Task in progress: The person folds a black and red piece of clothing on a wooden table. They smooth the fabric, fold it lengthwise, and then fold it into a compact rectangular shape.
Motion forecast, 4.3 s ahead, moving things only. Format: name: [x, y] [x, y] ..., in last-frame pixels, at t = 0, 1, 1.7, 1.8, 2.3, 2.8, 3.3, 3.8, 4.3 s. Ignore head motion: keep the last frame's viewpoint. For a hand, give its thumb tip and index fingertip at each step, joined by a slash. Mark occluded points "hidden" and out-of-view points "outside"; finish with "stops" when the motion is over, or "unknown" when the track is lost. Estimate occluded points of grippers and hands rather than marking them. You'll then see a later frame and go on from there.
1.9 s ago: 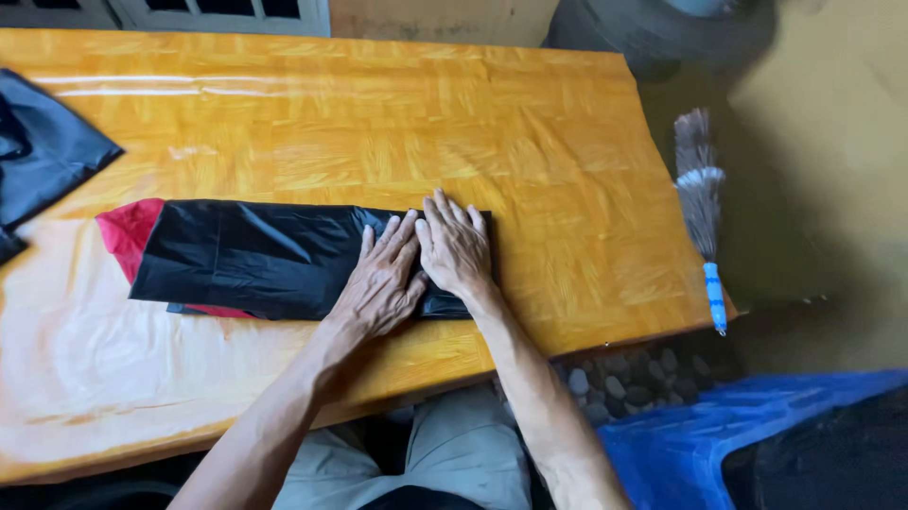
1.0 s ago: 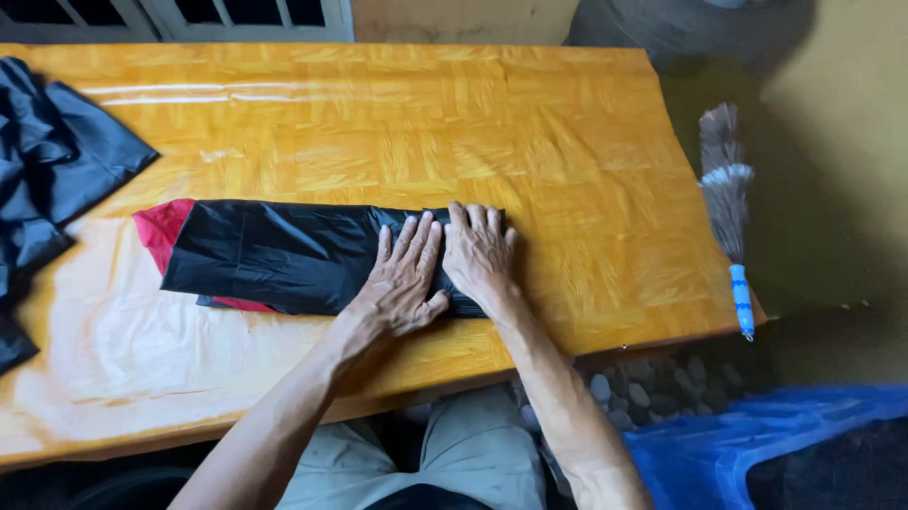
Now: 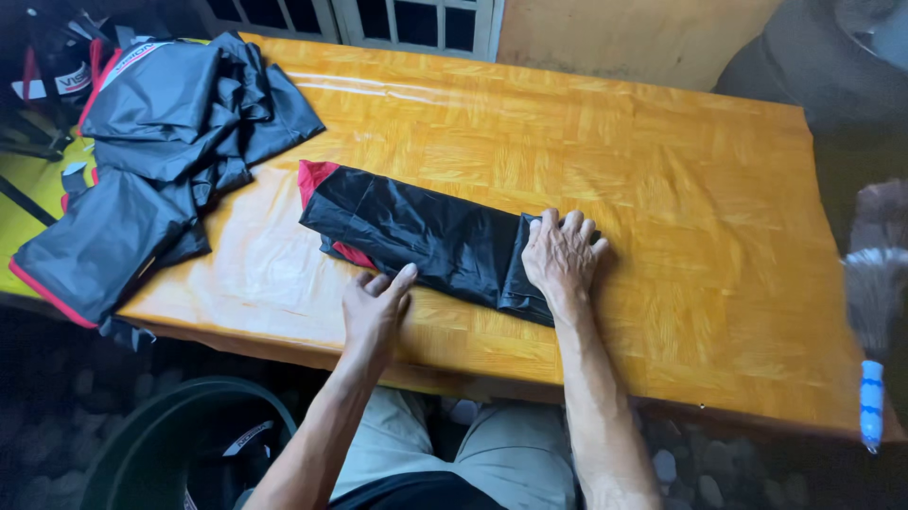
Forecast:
black and red raincoat: [440, 244] [453, 238] [451, 238] [449, 234] [452, 239] [451, 236] [450, 237] [458, 235] [489, 254]
left hand: [415, 269]/[378, 276] [425, 227]/[406, 214] [402, 214]/[367, 210] [390, 216]/[318, 216] [431, 216]/[435, 208] [423, 237]/[376, 207] [430, 204]/[396, 229] [423, 209]/[406, 198] [414, 261]/[462, 225]

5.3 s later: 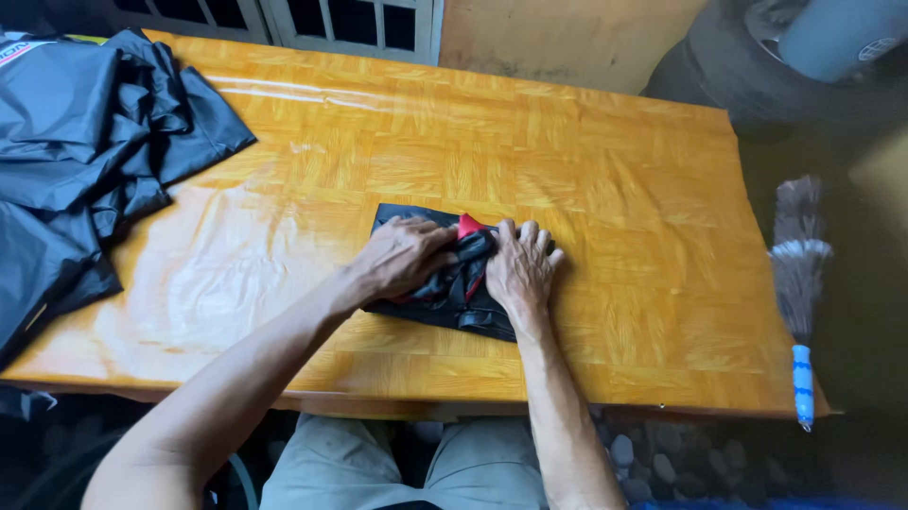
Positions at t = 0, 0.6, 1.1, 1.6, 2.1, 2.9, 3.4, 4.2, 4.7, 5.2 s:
black and red raincoat: [451, 276] [455, 277] [457, 274] [453, 275] [448, 273] [453, 273] [454, 274] [451, 269] [435, 271] [411, 268]
left hand: [455, 258]/[457, 238] [458, 283]/[470, 247] [459, 296]/[478, 243] [454, 299]/[488, 250] [467, 296]/[488, 239] [475, 308]/[479, 249] [480, 305]/[479, 248] [462, 297]/[469, 252] [445, 306]/[452, 270] [447, 323]/[462, 286]
right hand: [493, 235]/[502, 239] [501, 227]/[508, 233] [519, 226]/[518, 229] [506, 227]/[509, 226] [490, 232]/[495, 231] [476, 254]/[510, 228] [489, 252]/[530, 222] [544, 201]/[458, 209] [507, 193]/[453, 215] [398, 199]/[413, 216]

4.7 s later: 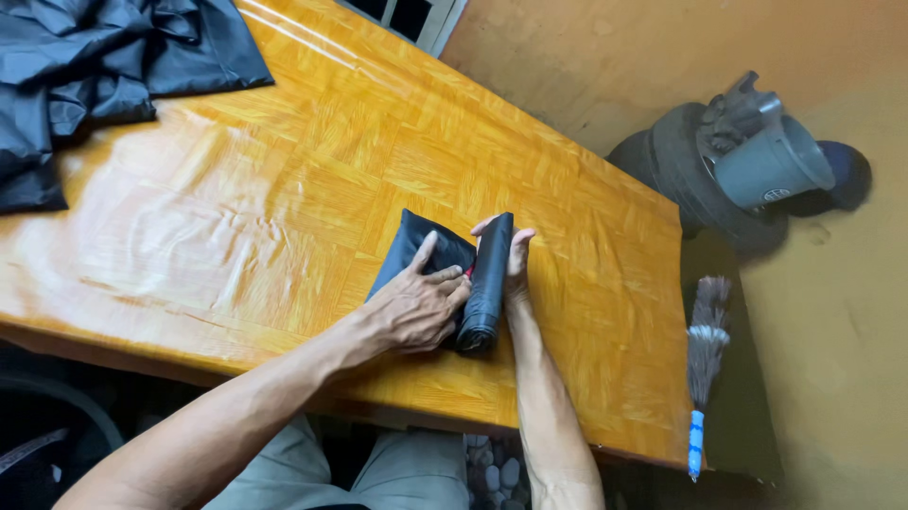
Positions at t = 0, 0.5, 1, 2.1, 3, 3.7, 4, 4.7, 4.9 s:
black and red raincoat: [447, 283] [427, 276] [402, 291] [393, 298] [488, 337] [491, 343] [481, 340] [459, 295] [453, 283]
left hand: [451, 321]/[464, 287] [442, 337]/[464, 304] [435, 348]/[431, 326] [397, 285]/[375, 241] [483, 350]/[488, 317] [482, 334]/[481, 308] [466, 329]/[468, 307] [450, 253]/[402, 195] [435, 247]/[432, 215]
right hand: [540, 232]/[473, 233] [454, 211]/[445, 225] [369, 211]/[402, 236] [354, 220]/[389, 222] [528, 339]/[530, 319] [469, 348]/[487, 301] [456, 344]/[473, 312] [453, 284]/[464, 254] [432, 279]/[452, 245]

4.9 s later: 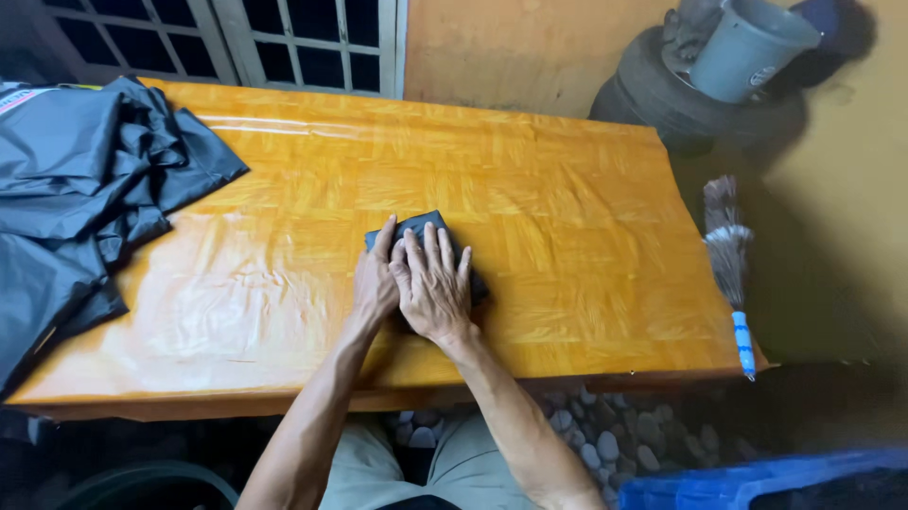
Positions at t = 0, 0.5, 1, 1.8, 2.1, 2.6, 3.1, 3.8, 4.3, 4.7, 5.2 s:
black and red raincoat: [426, 266] [415, 259] [442, 266] [445, 281] [456, 310] [463, 329] [463, 318] [459, 322] [443, 293] [438, 294] [454, 286]
left hand: [402, 243]/[394, 219] [378, 238]/[363, 217] [389, 272]/[353, 246] [483, 301]/[441, 289] [460, 333]/[415, 317] [461, 339]/[425, 326] [460, 339]/[436, 333] [455, 285]/[417, 223] [421, 258]/[422, 232] [414, 260]/[392, 227] [460, 292]/[467, 266]
right hand: [395, 265]/[408, 234] [432, 266]/[476, 233] [489, 260]/[478, 265] [523, 291]/[523, 270] [485, 334]/[509, 281] [432, 377]/[465, 320] [418, 363]/[445, 345] [421, 220]/[435, 234] [428, 250]/[434, 233] [428, 254]/[446, 233] [462, 245]/[480, 252]

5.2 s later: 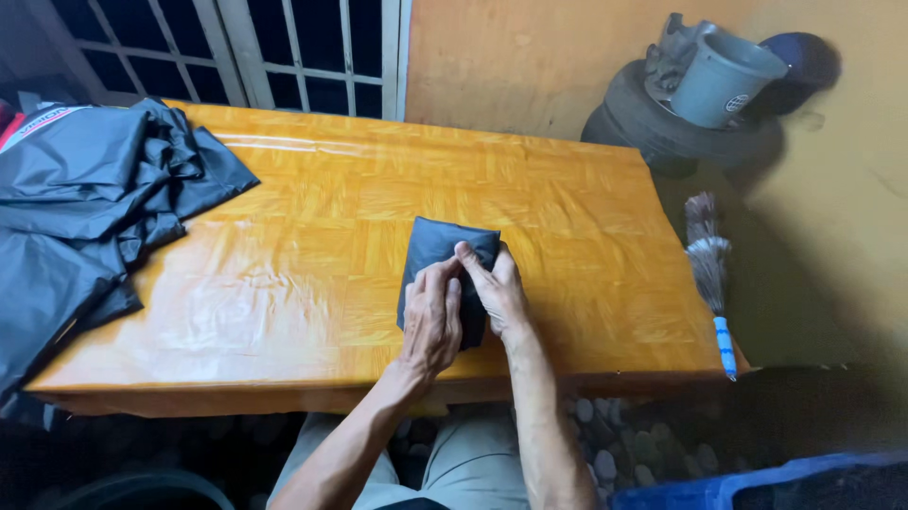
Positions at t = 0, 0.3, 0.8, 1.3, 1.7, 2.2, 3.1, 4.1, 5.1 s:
black and red raincoat: [448, 279] [444, 291] [435, 284] [434, 261] [431, 266] [428, 263] [430, 261] [404, 300] [393, 295]
left hand: [454, 283]/[460, 259] [430, 247]/[380, 207] [431, 233]/[407, 222] [439, 231]/[446, 216] [427, 242]/[431, 221] [437, 233]/[433, 219] [435, 230]/[427, 209] [399, 227]/[396, 252] [386, 232]/[396, 233]
right hand: [456, 240]/[472, 250] [457, 244]/[459, 234] [450, 218]/[460, 238] [448, 206]/[457, 229] [441, 209]/[455, 229] [444, 214]/[455, 218] [450, 225]/[450, 212] [390, 252]/[391, 213] [393, 235]/[401, 247]

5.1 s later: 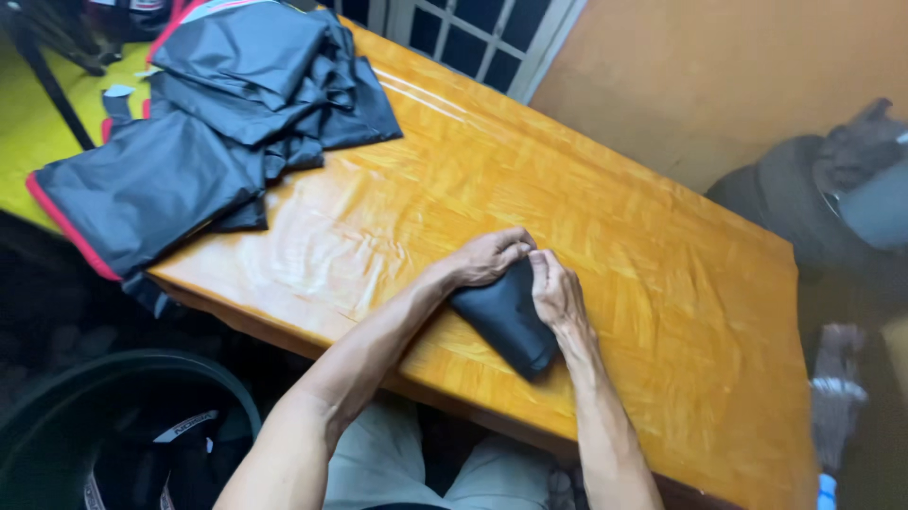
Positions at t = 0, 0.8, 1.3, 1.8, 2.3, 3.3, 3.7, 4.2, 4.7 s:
black and red raincoat: [508, 312] [524, 314] [546, 320] [512, 329] [534, 379] [582, 385] stops
black pouch with red zipper: [241, 50] [241, 50] [257, 61] [313, 116] [455, 255] [485, 229] [453, 201] [532, 191] [493, 243]
left hand: [530, 247]/[536, 250] [539, 263]/[542, 258] [548, 266]/[548, 259] [543, 266]/[548, 267] [569, 329]/[568, 334] [457, 268]/[485, 264] [505, 265]/[522, 263] [527, 219]/[522, 221] [502, 292]/[500, 286]
right hand: [537, 254]/[532, 264] [312, 132]/[313, 119] [269, 114]/[269, 88] [369, 143]/[367, 136] [524, 270]/[523, 269] [574, 363]/[570, 336] [574, 363]/[570, 337] [572, 364]/[568, 336] [581, 361]/[580, 332]

